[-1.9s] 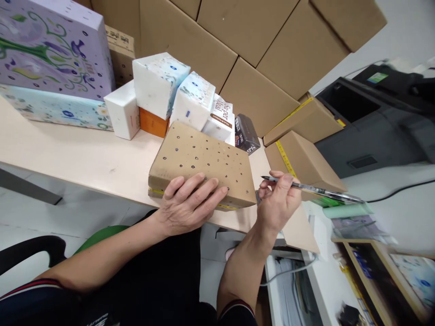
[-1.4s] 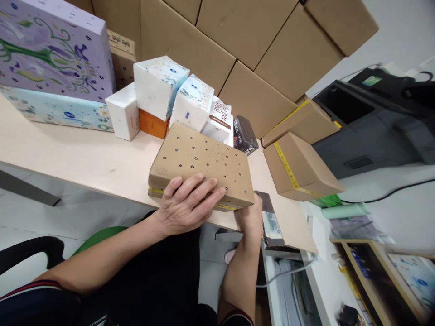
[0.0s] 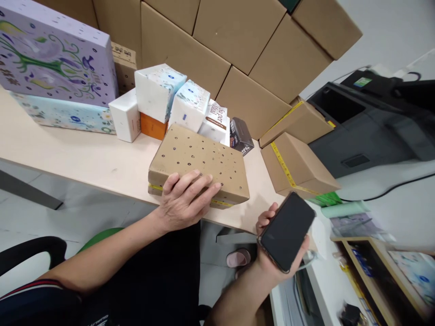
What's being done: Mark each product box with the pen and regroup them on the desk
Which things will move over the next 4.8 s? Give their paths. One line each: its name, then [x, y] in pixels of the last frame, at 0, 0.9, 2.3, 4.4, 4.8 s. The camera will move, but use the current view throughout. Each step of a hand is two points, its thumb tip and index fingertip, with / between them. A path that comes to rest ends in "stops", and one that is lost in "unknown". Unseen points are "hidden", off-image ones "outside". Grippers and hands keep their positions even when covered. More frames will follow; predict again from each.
dotted cardboard box with yellow tape: [200, 167] [193, 161] [199, 166] hidden [276, 155]
smartphone in clear case: [287, 232] [231, 206] [291, 218] [262, 210] [262, 210]
left hand: [207, 195]/[218, 185] [209, 203]/[217, 189] [205, 196]/[218, 185] [202, 197]/[210, 187] [201, 201]/[209, 192]
right hand: [308, 231]/[287, 207] [256, 197]/[223, 194] [311, 217]/[282, 194] unknown

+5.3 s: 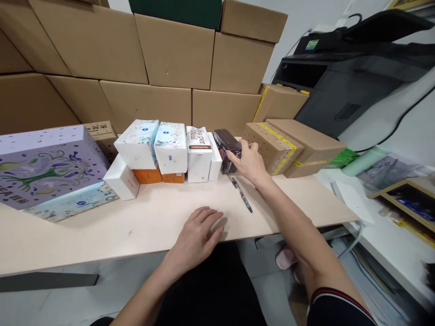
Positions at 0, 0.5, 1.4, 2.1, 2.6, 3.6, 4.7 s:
black and clear pen: [241, 194] [241, 194] [241, 194] [241, 194] [241, 194] [298, 177] [262, 174]
dark brown snack box: [227, 150] [269, 147] [215, 204] [217, 211] [216, 213] [220, 200] [213, 201]
left hand: [221, 227]/[226, 215] [210, 218]/[210, 204] [185, 212]/[184, 191] [177, 218]/[185, 189] [197, 223]/[188, 194] [208, 218]/[194, 196] [206, 219]/[193, 193]
right hand: [227, 152]/[236, 144] [292, 161]/[298, 149] [240, 191]/[238, 182] [242, 190]/[232, 186] [243, 190]/[236, 189] [279, 168]/[268, 168] [233, 176]/[232, 185]

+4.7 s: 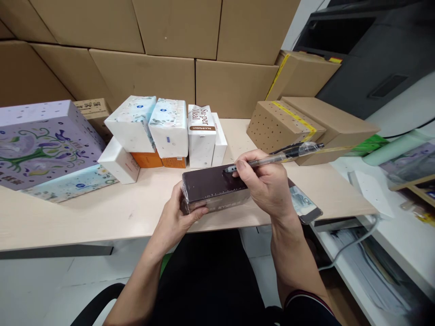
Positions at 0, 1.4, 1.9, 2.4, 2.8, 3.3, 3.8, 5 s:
black and clear pen: [274, 158] [250, 191] stops
smartphone in clear case: [302, 203] [282, 187] [301, 199] [258, 231] [243, 221] [247, 218] [284, 191] [292, 202]
dark brown snack box: [214, 188] [214, 182] [215, 181] [201, 186] [194, 189] [196, 188] [218, 184] [275, 135]
left hand: [206, 206]/[193, 179] [201, 198]/[185, 177] [202, 198]/[185, 176] [202, 199]/[187, 179] [202, 200]/[187, 175] [203, 199]/[187, 175] [202, 200]/[187, 176] [196, 201]/[187, 177]
right hand: [238, 161]/[236, 172] [275, 193]/[288, 180] [299, 198]/[297, 185] [276, 204]/[236, 215] [259, 197]/[220, 197] [269, 194]/[223, 196] [278, 196]/[292, 175] [274, 142]/[298, 126]

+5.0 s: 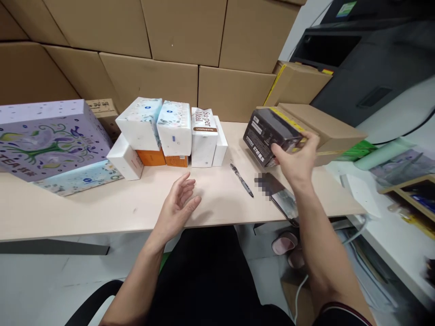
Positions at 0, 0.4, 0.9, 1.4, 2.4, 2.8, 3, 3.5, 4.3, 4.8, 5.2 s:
black and clear pen: [242, 180] [242, 180] [242, 180] [242, 180] [242, 180] [242, 180] [242, 180] [242, 179] [242, 177] [290, 177] [266, 183]
dark brown snack box: [272, 138] [259, 143] [263, 143] stops
white power bank box: [220, 140] [220, 140] [223, 139] [269, 151] [204, 180] [210, 183] [211, 186] [215, 184] [208, 188] [214, 192] [213, 193]
left hand: [198, 196]/[190, 174] [200, 197]/[194, 177] [200, 196]/[195, 179] [189, 190]/[187, 175] [169, 181]/[161, 168] [163, 182]/[169, 169] [145, 185]/[166, 168] unknown
right hand: [271, 144]/[294, 130] [255, 148]/[265, 136] [225, 147]/[230, 141] [304, 180]/[310, 172] [233, 206]/[233, 182] [242, 202]/[244, 184] [242, 200]/[249, 181] [247, 182]/[245, 172] [241, 183]/[242, 185] [272, 174]/[274, 176] [252, 181]/[247, 185]

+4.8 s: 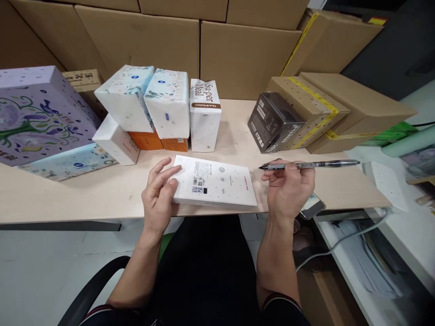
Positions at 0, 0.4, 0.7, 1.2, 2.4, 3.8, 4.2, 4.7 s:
black and clear pen: [309, 165] [279, 172] [276, 177] [270, 178] [249, 164] [239, 153] stops
smartphone in clear case: [312, 206] [312, 206] [312, 206] [312, 206] [312, 206] [354, 200] [249, 215] [236, 207]
white power bank box: [213, 181] [212, 182] [210, 181] [210, 181] [210, 177] [211, 177] [206, 177] [198, 177]
left hand: [175, 180]/[179, 169] [186, 182]/[188, 170] [186, 182]/[189, 170] [186, 182]/[189, 171] [179, 179]/[180, 168] stops
right hand: [284, 160]/[286, 163] [260, 169]/[252, 173] [244, 175]/[243, 180] [241, 177]/[240, 184] [246, 168]/[248, 169] [383, 208]/[328, 182] [264, 197]/[231, 198] [255, 189]/[215, 194]

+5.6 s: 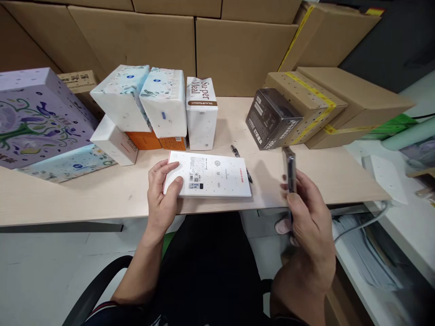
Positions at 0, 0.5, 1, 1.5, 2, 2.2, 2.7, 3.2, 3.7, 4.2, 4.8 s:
smartphone in clear case: [291, 192] [285, 174] [289, 176] [293, 180] [298, 184] stops
white power bank box: [207, 176] [206, 178] [256, 163] [253, 122] [258, 119] stops
white Super Meal box: [201, 112] [201, 112] [201, 112] [201, 112] [201, 112] [200, 111] [219, 115] [210, 188] [209, 184] [205, 193] [243, 167]
left hand: [180, 178]/[179, 166] [176, 179]/[171, 166] [168, 183]/[165, 163] [182, 178]/[177, 166] [182, 179]/[177, 166] [181, 180]/[177, 167] [181, 178]/[177, 167] [155, 172]/[174, 159] [162, 174]/[172, 158] [158, 171]/[169, 159] [166, 187]/[187, 177]
right hand: [287, 190]/[287, 170] [277, 177]/[290, 163] [294, 180]/[298, 162] [260, 133]/[268, 121] [202, 135]/[196, 104] [194, 129]/[200, 103] [229, 109]/[240, 100] [251, 160]/[251, 147] [258, 157]/[247, 152] unknown

